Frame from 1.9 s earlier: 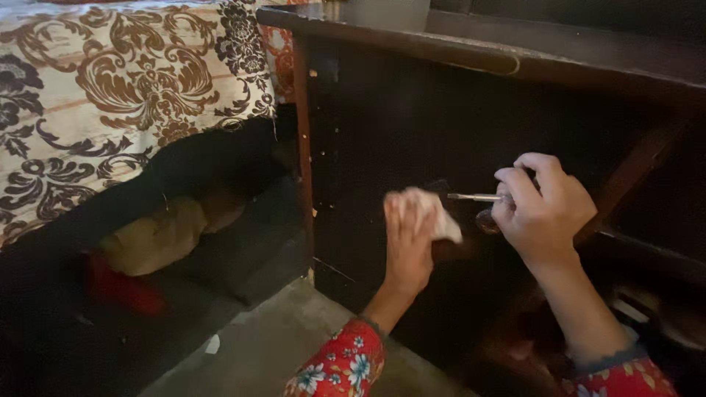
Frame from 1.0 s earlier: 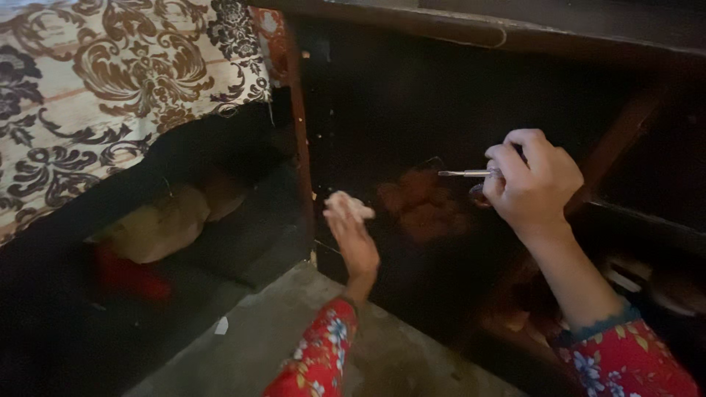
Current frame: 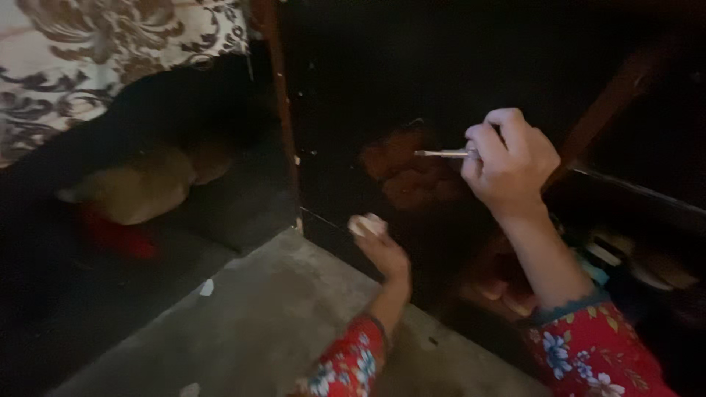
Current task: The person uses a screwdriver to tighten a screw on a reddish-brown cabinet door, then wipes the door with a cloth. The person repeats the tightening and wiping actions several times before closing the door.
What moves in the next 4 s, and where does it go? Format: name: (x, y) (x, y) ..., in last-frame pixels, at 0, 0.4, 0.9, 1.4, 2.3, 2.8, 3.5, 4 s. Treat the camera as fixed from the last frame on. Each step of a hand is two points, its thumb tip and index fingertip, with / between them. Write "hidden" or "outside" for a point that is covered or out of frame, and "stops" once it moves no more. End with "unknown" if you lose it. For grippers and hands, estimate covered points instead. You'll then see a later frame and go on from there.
crumpled beige cloth: (367, 226) (460, 263) (457, 262) (492, 258) (518, 194) (430, 199) (424, 262) (397, 250)
small clear-handled screwdriver: (457, 153) (457, 158) (500, 268) (494, 337) (471, 223) (405, 236) (418, 300) (387, 282)
left hand: (379, 234)/(358, 220) (464, 277)/(452, 246) (456, 286)/(478, 257) (490, 263)/(478, 256) (443, 209)/(451, 160) (340, 234)/(378, 207) (325, 237)/(356, 205) (347, 241)/(352, 228)
right hand: (475, 136)/(475, 140) (478, 140)/(477, 143) (510, 266)/(512, 253) (491, 319)/(499, 285) (501, 209)/(501, 185) (431, 226)/(417, 201) (419, 285)/(403, 268) (393, 271)/(378, 251)

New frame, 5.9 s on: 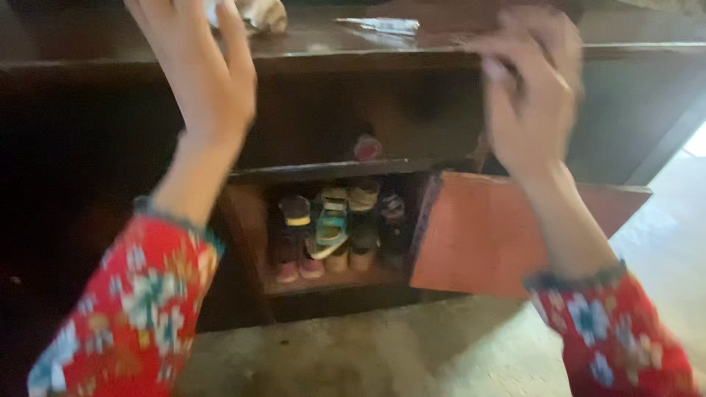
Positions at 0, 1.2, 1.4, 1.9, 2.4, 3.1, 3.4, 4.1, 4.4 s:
small dark cabinet door with reddish-brown back: (516, 236) (407, 274) (369, 259) (347, 229) (331, 235) stops
right hand: (500, 78)/(495, 65) (449, 317)/(423, 275) (362, 323)/(347, 274) (278, 232)/(283, 211) (278, 219)/(295, 209) (370, 136)/(392, 128) (448, 151)/(467, 131) (554, 167)/(537, 162) (553, 229)/(496, 194)

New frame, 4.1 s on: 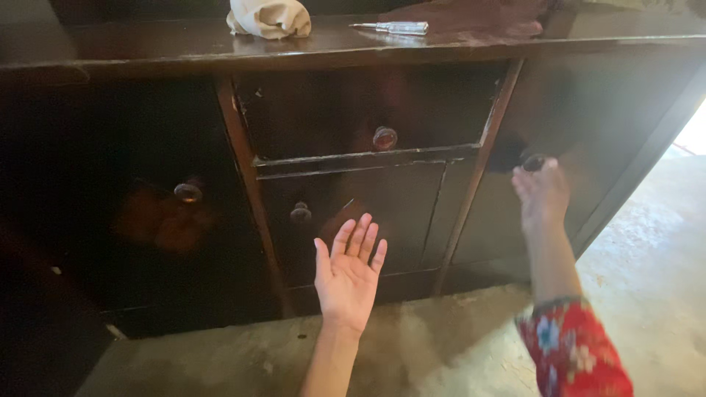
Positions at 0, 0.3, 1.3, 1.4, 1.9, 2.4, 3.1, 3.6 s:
left hand: (318, 239)/(353, 223) (305, 241)/(343, 216) (271, 278)/(321, 238) (270, 277)/(320, 237) (249, 266)/(308, 223) (242, 270)/(299, 222) (267, 280)/(311, 240) (267, 279)/(311, 239)
right hand: (555, 163)/(539, 160) (556, 218)/(502, 188) (557, 273)/(499, 225) (555, 272)/(494, 224) (550, 259)/(483, 208) (544, 261)/(475, 209) (508, 263)/(442, 227) (511, 264)/(443, 228)

